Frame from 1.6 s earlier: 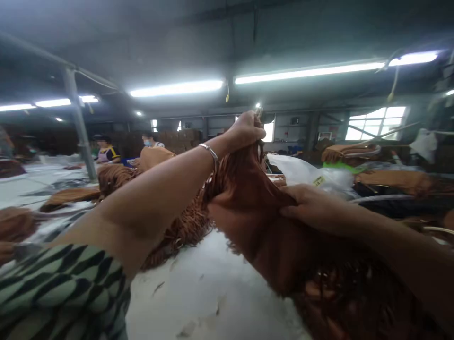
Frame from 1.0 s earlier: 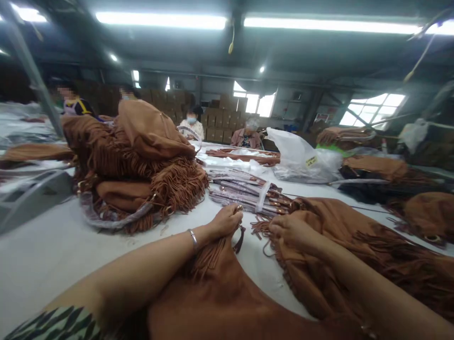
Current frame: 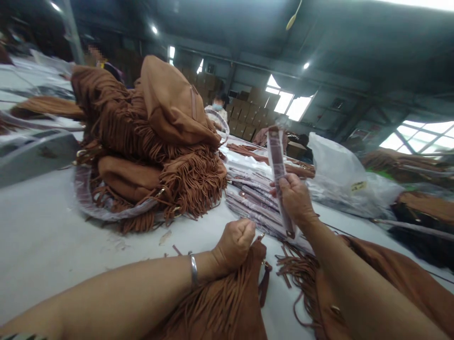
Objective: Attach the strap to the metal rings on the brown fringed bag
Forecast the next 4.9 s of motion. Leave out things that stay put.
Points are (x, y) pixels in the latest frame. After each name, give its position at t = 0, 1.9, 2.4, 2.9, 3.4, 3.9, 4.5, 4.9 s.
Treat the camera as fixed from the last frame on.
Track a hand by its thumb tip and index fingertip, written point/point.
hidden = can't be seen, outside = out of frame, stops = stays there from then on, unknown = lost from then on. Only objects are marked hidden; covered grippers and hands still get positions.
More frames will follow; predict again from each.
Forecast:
brown fringed suede bag: (226, 312) hidden outside outside outside hidden outside outside
plastic-wrapped brown strap: (280, 181) hidden hidden outside outside outside outside outside

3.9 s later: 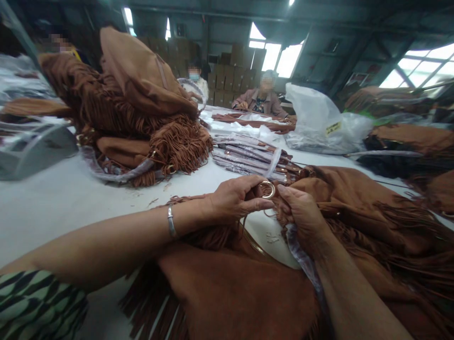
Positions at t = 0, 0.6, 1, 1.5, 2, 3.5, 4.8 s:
brown fringed suede bag: (228, 291) (222, 281) (224, 282) (222, 280) (224, 282) (221, 281) (218, 282)
plastic-wrapped brown strap: (311, 274) (296, 258) (297, 260) (293, 258) (287, 262) (292, 276) (306, 285)
left hand: (274, 205)/(264, 198) (268, 215)/(258, 203) (264, 214)/(259, 200) (262, 214)/(255, 211) (262, 211)/(255, 204) (261, 207)/(256, 205) (263, 221)/(249, 207)
right hand: (277, 184)/(276, 196) (271, 185)/(268, 196) (265, 196)/(271, 201) (264, 190)/(269, 200) (256, 187)/(261, 199) (263, 199)/(264, 201) (274, 190)/(261, 206)

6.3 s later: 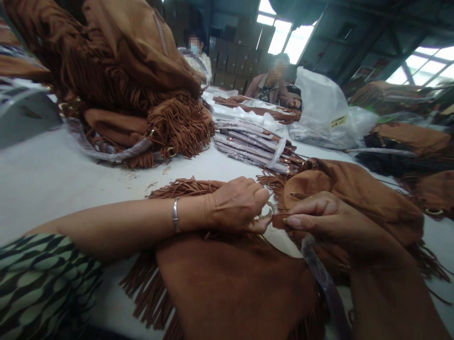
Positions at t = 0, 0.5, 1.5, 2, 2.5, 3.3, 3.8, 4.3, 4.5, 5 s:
brown fringed suede bag: (231, 285) (232, 283) (227, 272) (229, 271) (229, 270) (221, 256) (183, 184) (215, 231) (231, 262) (231, 269)
plastic-wrapped brown strap: (325, 283) (314, 270) (272, 209) (276, 206) (273, 204) (274, 200) (275, 207) (276, 213) (386, 242) (365, 234)
left hand: (270, 217)/(259, 204) (270, 208)/(258, 198) (270, 197)/(255, 188) (267, 199)/(255, 192) (266, 197)/(254, 191) (265, 203)/(254, 195) (260, 215)/(250, 203) (266, 226)/(250, 205) (271, 211)/(258, 200) (270, 215)/(254, 200)
right hand: (286, 220)/(295, 239) (286, 211)/(289, 221) (270, 204)/(278, 226) (279, 207)/(281, 221) (277, 209)/(279, 226) (283, 206)/(279, 224) unknown

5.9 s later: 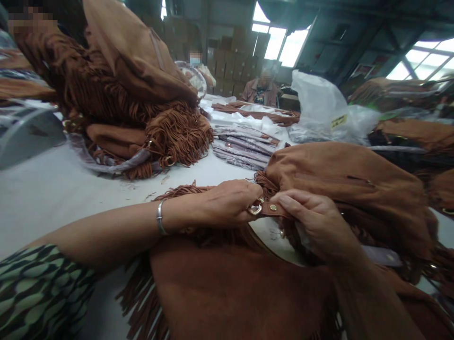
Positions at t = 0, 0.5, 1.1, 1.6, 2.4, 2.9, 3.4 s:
plastic-wrapped brown strap: (376, 256) (399, 269) (375, 257) (359, 247) (352, 249) (361, 246) (359, 248)
left hand: (259, 211)/(253, 209) (275, 226)/(252, 207) (260, 216)/(249, 208) (264, 228)/(254, 220) (267, 219)/(253, 215) (273, 221)/(253, 214) (264, 226)/(254, 220)
right hand: (278, 198)/(274, 208) (281, 203)/(283, 219) (272, 206)/(274, 221) (270, 209)/(279, 221) (269, 202)/(280, 211) (273, 200)/(280, 213) (267, 207)/(277, 217)

